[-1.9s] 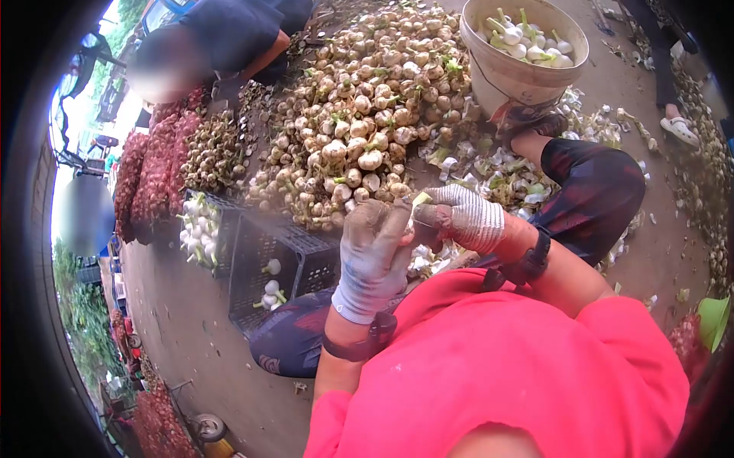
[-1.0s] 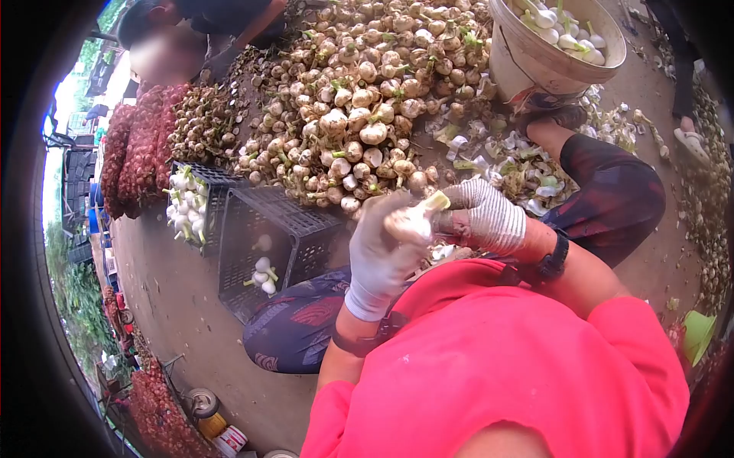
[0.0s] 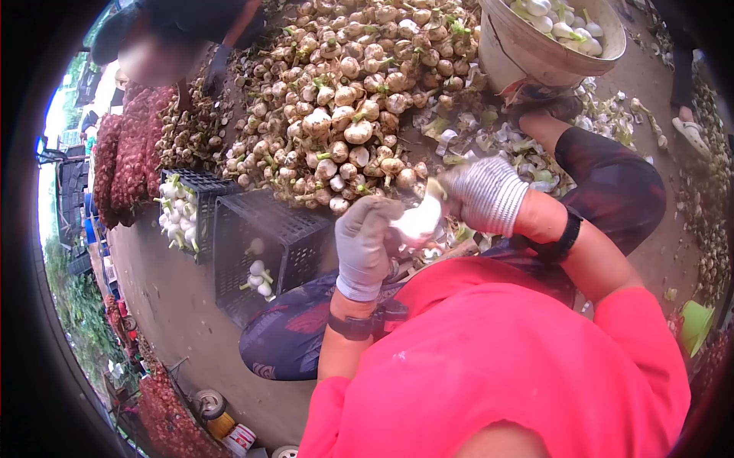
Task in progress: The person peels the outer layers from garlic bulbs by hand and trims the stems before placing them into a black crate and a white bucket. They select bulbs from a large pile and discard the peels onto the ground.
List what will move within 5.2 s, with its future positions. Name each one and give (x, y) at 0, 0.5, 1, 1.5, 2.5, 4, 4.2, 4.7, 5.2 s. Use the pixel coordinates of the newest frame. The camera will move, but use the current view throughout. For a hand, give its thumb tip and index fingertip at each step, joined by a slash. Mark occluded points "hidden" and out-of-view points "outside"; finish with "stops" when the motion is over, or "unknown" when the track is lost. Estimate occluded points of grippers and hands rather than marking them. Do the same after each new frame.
garlic bulb: (416, 223) (381, 203) (408, 228) (417, 230) (417, 193) hidden hidden hidden hidden
left hand: (374, 206)/(389, 206) (346, 188)/(367, 179) (389, 220)/(394, 211) (410, 253)/(425, 238) (380, 192)/(397, 173) (421, 219)/(417, 224) (376, 213)/(377, 219) (422, 171)/(424, 155) (438, 155)/(431, 138)
right hand: (459, 203)/(456, 195) (470, 202)/(453, 165) (431, 233)/(412, 208) (436, 225)/(438, 216) (444, 202)/(430, 201) (568, 127)/(574, 119) (595, 133)/(597, 124) (620, 24)/outside (477, 154)/(467, 158)

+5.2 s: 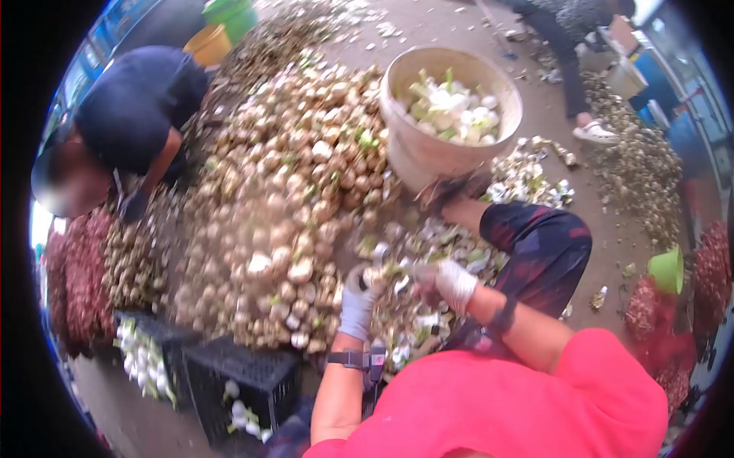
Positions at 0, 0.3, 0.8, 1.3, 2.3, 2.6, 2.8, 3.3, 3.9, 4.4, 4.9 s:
garlic bulb: (376, 278) (365, 339) (384, 357) (404, 343) hidden hidden hidden hidden hidden hidden hidden
garlic bulb: hidden hidden hidden hidden hidden hidden (361, 305) (381, 374) (370, 390) (393, 409) (207, 417)
left hand: (382, 281)/(370, 265) (379, 351)/(351, 325) (363, 347)/(381, 345) (384, 336)/(391, 331) (348, 197)/(352, 164) (326, 281)/(322, 274) (357, 323)/(332, 298) (397, 372)/(370, 365) (349, 396)/(342, 382) (348, 421)/(358, 413) (192, 423)/(192, 418)
right hand: (417, 273)/(409, 279) (369, 322)/(381, 339) (412, 346)/(399, 353) (413, 306)/(417, 297) (415, 293)/(403, 275) (363, 304)/(364, 303) (371, 311)/(371, 303) (382, 353)/(386, 363) (397, 388)/(385, 394) (389, 361)/(386, 350) (451, 281)/(438, 267)

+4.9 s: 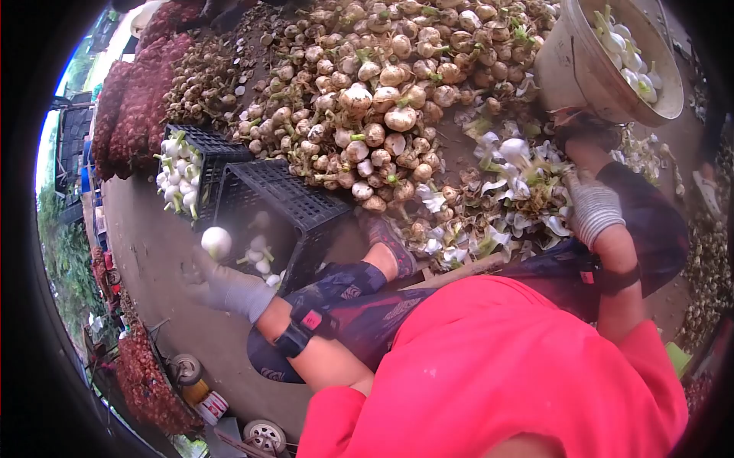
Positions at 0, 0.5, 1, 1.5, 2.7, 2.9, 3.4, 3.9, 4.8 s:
large garlic bulb: (400, 118) (397, 112) (415, 256) (434, 289) (356, 248) (383, 248) (362, 221) (263, 256) hidden
large garlic bulb: (357, 100) (357, 100) (357, 100) (357, 100) (357, 100) (357, 100) (357, 100) (357, 100) (385, 219)
left hand: (193, 245)/(197, 238) (414, 115)/(380, 107) (432, 278)/(397, 238) (410, 257)/(450, 246) (300, 254)/(318, 238) (351, 257)/(373, 216) (323, 219)/(352, 207) (230, 259)/(239, 261) (414, 248)/(363, 207)
right hand: (567, 209)/(561, 186) (514, 185)/(507, 176) (437, 234)/(440, 255) (488, 293)/(479, 305) (540, 262)/(538, 249) (510, 233)/(490, 181) (525, 230)/(519, 188) (467, 208)/(462, 200) (423, 216)/(424, 230)

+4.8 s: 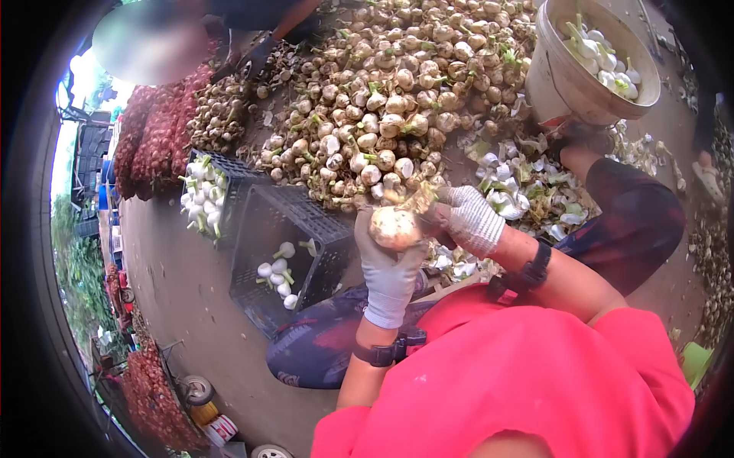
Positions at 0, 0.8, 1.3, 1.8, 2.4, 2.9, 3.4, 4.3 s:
large garlic bulb: (395, 227) (443, 219) (460, 272) (234, 270) hidden hidden hidden hidden
garlic bulb: hidden hidden hidden hidden (413, 154) (429, 232) (438, 252) (442, 255)
left hand: (417, 238)/(373, 206) (411, 234)/(415, 219) (436, 277)/(440, 271) (222, 278)/(209, 276) (400, 158)/(403, 153) (452, 247)/(415, 207) (454, 270)/(427, 218) (424, 260)/(421, 253)
right hand: (423, 209)/(424, 223) (463, 257)/(455, 263) (489, 171)/(496, 163) (578, 216)/(569, 204) (488, 179)/(476, 144) (464, 219)/(446, 196) (467, 235)/(453, 235) (487, 211)/(490, 200)

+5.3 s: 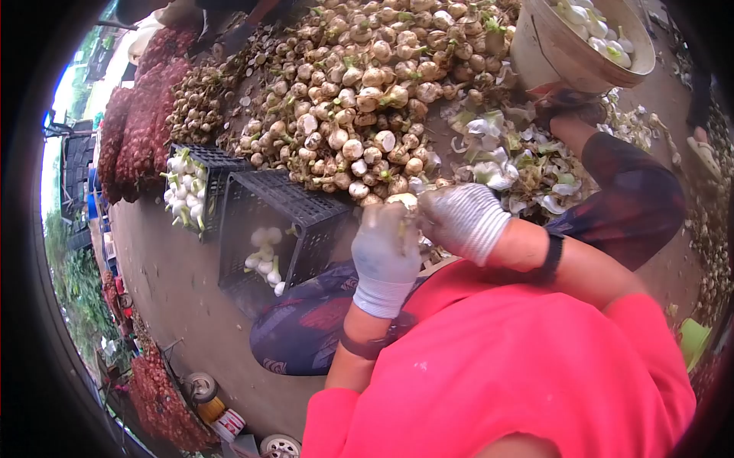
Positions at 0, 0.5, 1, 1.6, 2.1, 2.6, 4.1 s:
garlic bulb: (403, 206) (417, 237) (405, 226) (344, 235) hidden hidden hidden
garlic bulb: hidden hidden hidden hidden hidden (407, 202) (422, 206)
left hand: (404, 223)/(401, 209) (390, 258)/(401, 248) (385, 250)/(396, 242) (315, 248)/(315, 246) (410, 178)/(395, 188) (422, 210)/(397, 184) (423, 223)/(403, 203)
right hand: (427, 225)/(434, 213) (454, 175)/(459, 170) (437, 189)/(432, 182) (409, 242)/(388, 231) (464, 173)/(460, 151) (417, 183)/(424, 189) (440, 223)/(426, 216)

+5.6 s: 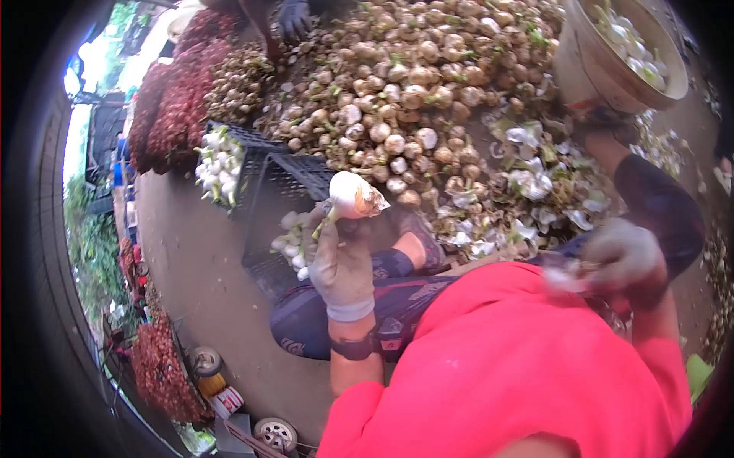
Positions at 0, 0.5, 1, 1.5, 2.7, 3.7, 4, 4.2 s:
garlic bulb: (353, 196) (426, 204) hidden hidden hidden hidden hidden hidden
garlic bulb: hidden hidden hidden hidden hidden (487, 236) (488, 226) (480, 211)
left hand: (326, 228)/(322, 210) (394, 223)/(405, 211) (258, 243)/(204, 185) unknown
right hand: (591, 278)/(595, 275) (458, 202)/(455, 193) (553, 183)/(548, 172) (543, 195)/(544, 191) (466, 164)/(466, 154) (497, 213)/(487, 225) (524, 222)/(515, 233) (516, 215)/(502, 212)

